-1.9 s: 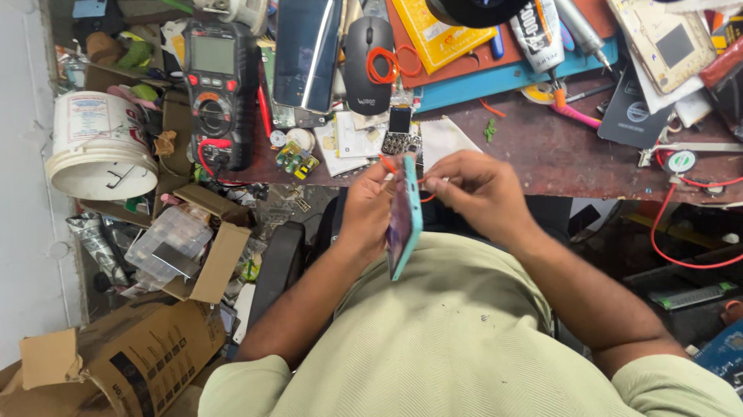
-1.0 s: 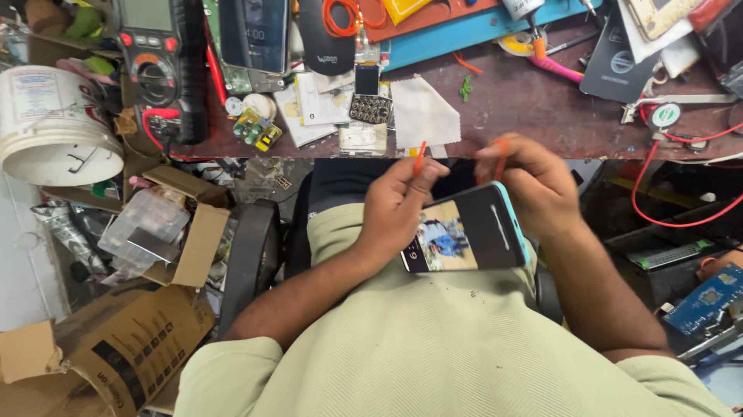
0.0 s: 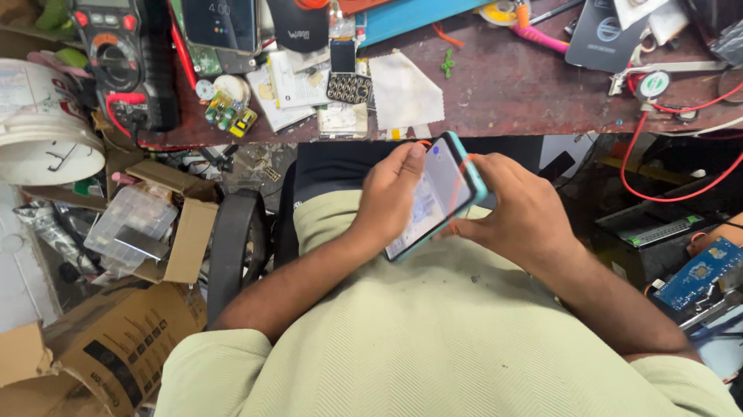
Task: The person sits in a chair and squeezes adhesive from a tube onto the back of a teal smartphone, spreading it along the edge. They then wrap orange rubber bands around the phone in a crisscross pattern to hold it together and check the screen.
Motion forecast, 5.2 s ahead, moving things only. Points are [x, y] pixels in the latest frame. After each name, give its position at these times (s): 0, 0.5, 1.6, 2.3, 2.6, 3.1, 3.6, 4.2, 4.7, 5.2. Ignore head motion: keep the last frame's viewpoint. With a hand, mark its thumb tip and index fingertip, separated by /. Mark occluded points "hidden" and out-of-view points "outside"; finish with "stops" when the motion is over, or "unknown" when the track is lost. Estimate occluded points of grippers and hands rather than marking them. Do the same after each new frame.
teal smartphone: [437, 195] [398, 196] [395, 228] [361, 226] [390, 220] [368, 205] [362, 247] [367, 236] [378, 223] [403, 198]
orange rubber band: [467, 185] [439, 181] [405, 231] [398, 218] [399, 212] [387, 212] [366, 260] [367, 243] [376, 226] [419, 212]
orange rubber band: [423, 144] hidden hidden [380, 167] [377, 173] [373, 185] [368, 198] [401, 189] [506, 185] [508, 187]
left hand: [423, 146]/[441, 157] [411, 186]/[426, 152] [384, 183]/[398, 182] [350, 254]/[394, 189] [385, 209]/[395, 174] [411, 205]/[364, 182] [365, 291]/[363, 223] [360, 277]/[392, 216] [384, 291]/[408, 222] [420, 230]/[403, 123]
right hand: [441, 227]/[460, 155] [429, 228]/[466, 229] [416, 281]/[405, 205] [457, 276]/[460, 200] [411, 271]/[419, 221] [416, 266]/[429, 215] [429, 296]/[434, 247] [456, 200]/[452, 176] [576, 186]/[559, 187] [493, 192]/[493, 175]

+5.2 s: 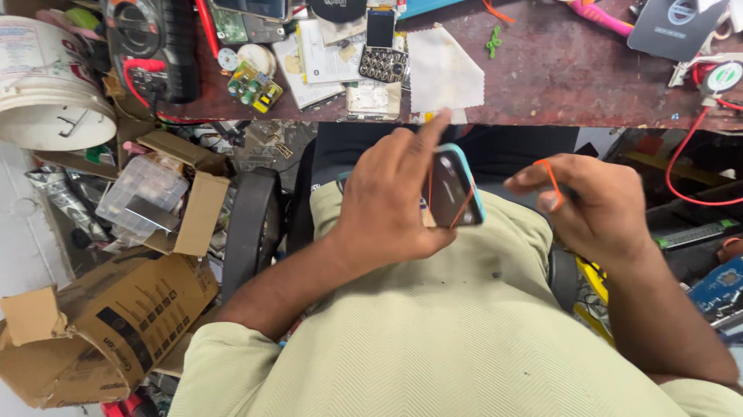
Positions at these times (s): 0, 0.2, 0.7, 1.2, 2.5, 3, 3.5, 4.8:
teal smartphone: [439, 190] [422, 208] [448, 236] [477, 243] [410, 129] [436, 164] [439, 215] [397, 164]
orange rubber band: [455, 206] [447, 251] [463, 267] [471, 239] [401, 112] [435, 169] [437, 211] [397, 169]
orange rubber band: [550, 183] [538, 195] [493, 253] [514, 228] [474, 178] [487, 205] [506, 209] [444, 182]
left hand: [453, 224]/[449, 109] [440, 235]/[496, 152] [429, 268]/[538, 182] [477, 275]/[524, 165] [457, 136]/[362, 81] [435, 261]/[445, 140] [402, 275]/[468, 225] [421, 188]/[378, 152]
right hand: [533, 187]/[533, 169] [509, 262]/[525, 176] [483, 271]/[477, 199] [480, 247]/[473, 229] [432, 216]/[467, 147] [497, 213]/[527, 157] [518, 235]/[549, 169] [439, 189]/[443, 152]

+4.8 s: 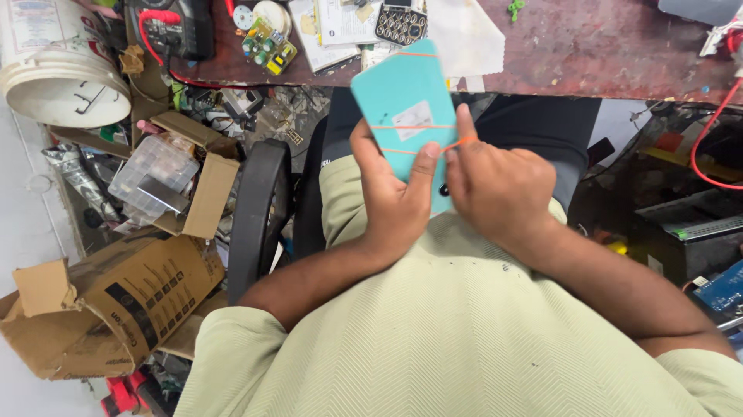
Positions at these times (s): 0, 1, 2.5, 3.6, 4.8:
teal smartphone: [409, 122] [331, 121] [402, 100] [430, 152] [443, 195]
orange rubber band: [409, 127] [328, 114] [395, 87] [427, 119] [439, 195]
orange rubber band: [457, 144] [542, 219] [487, 143] [486, 164] [486, 210]
left hand: [432, 147]/[389, 109] [294, 108]/[376, 63] [483, 168]/[354, 83] [460, 217]/[411, 87] [420, 220]/[466, 191]
right hand: [451, 152]/[457, 112] [532, 191]/[519, 175] [447, 172]/[470, 116] [465, 188]/[485, 139] [483, 238]/[513, 200]

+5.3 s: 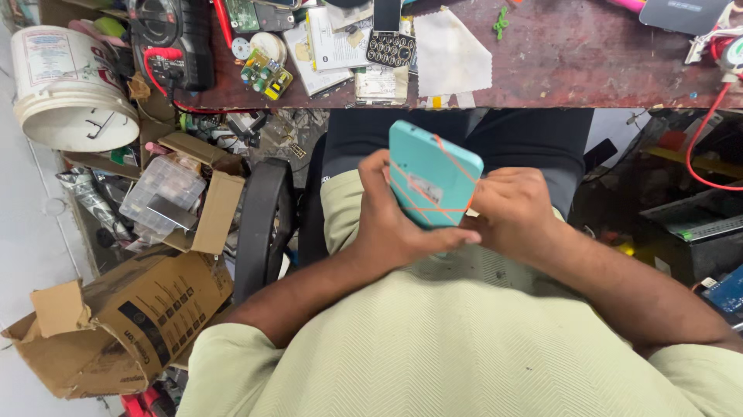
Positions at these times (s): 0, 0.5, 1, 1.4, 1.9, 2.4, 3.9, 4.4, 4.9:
teal smartphone: [432, 176] [382, 180] [428, 250] [451, 315] [461, 318] [445, 298] [494, 135] [495, 140] [479, 159]
orange rubber band: [430, 185] [428, 218] [426, 252] [446, 283] [473, 323] hidden [493, 129] [495, 135] [479, 157]
orange rubber band: [447, 208] [484, 209] [551, 233] [511, 281] [527, 308] [402, 274] [490, 144] [497, 123] [485, 147]
left hand: [473, 233]/[406, 150] [396, 228]/[406, 142] [387, 281]/[434, 278] [387, 311]/[413, 327] [412, 306]/[487, 311] [447, 303]/[461, 317] [407, 107]/[455, 83] [468, 90]/[480, 70] [468, 86]/[461, 102]
right hand: [457, 222]/[453, 200] [532, 178]/[531, 140] [601, 202]/[570, 188] [553, 269]/[514, 277] [621, 312]/[523, 330] [546, 369]/[569, 336] [514, 184]/[495, 136] [512, 197]/[499, 143] [494, 216]/[481, 159]

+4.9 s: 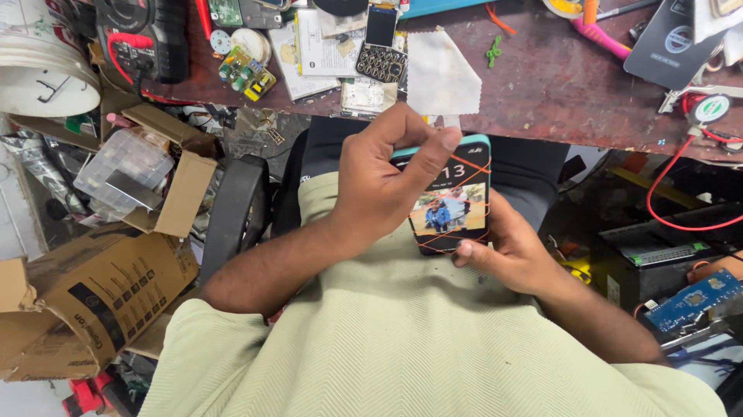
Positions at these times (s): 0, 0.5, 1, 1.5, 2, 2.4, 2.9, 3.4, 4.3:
teal smartphone: [450, 197] [437, 198] [442, 195] [524, 141] [509, 153] [509, 196] [485, 246] [452, 226] [501, 94]
orange rubber band: [450, 195] [437, 196] [445, 187] [534, 119] [523, 138] [505, 159] [481, 189] [456, 221] [499, 89]
orange rubber band: [457, 185] [444, 184] [437, 191] [531, 131] [518, 148] [503, 164] [482, 186] [460, 210] [496, 88]
left hand: [445, 135]/[437, 145] [417, 143]/[446, 120] [405, 159]/[445, 107] outside/[497, 335] outside/[514, 405] [443, 285]/[449, 220] [476, 239]/[489, 178] [442, 243]/[471, 150] [376, 42]/[357, 32]
right hand: [460, 248]/[453, 189] [489, 189]/[433, 191] [491, 186]/[429, 194] [593, 141]/[539, 136] [589, 162]/[525, 140] [535, 208]/[501, 210] [509, 213]/[474, 238] [506, 198]/[477, 199] [552, 95]/[556, 77]

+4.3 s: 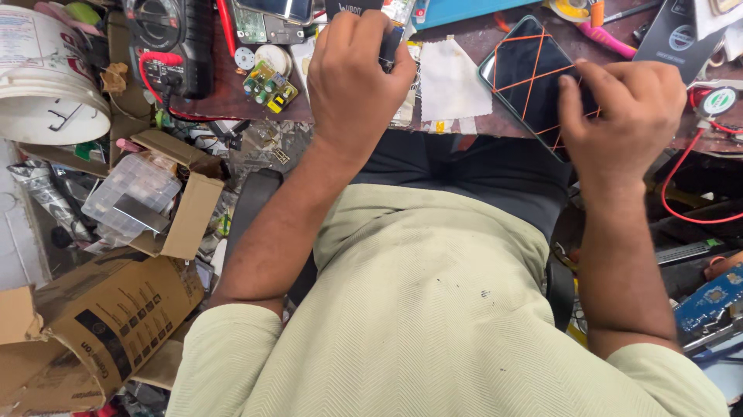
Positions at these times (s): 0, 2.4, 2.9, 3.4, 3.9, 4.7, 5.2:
teal smartphone: [536, 83] [556, 99] stops
orange rubber band: [534, 79] [559, 114] stops
orange rubber band: [528, 80] [564, 116] stops
small SIM card tray: hidden hidden hidden hidden [477, 190] [474, 189] [451, 218]
right hand: [573, 91]/[578, 73] [471, 38]/[475, 23] [450, 23]/[447, 11] [497, 76]/[502, 85] [493, 184]/[483, 193] [488, 186]/[483, 164] [459, 220]/[462, 229]

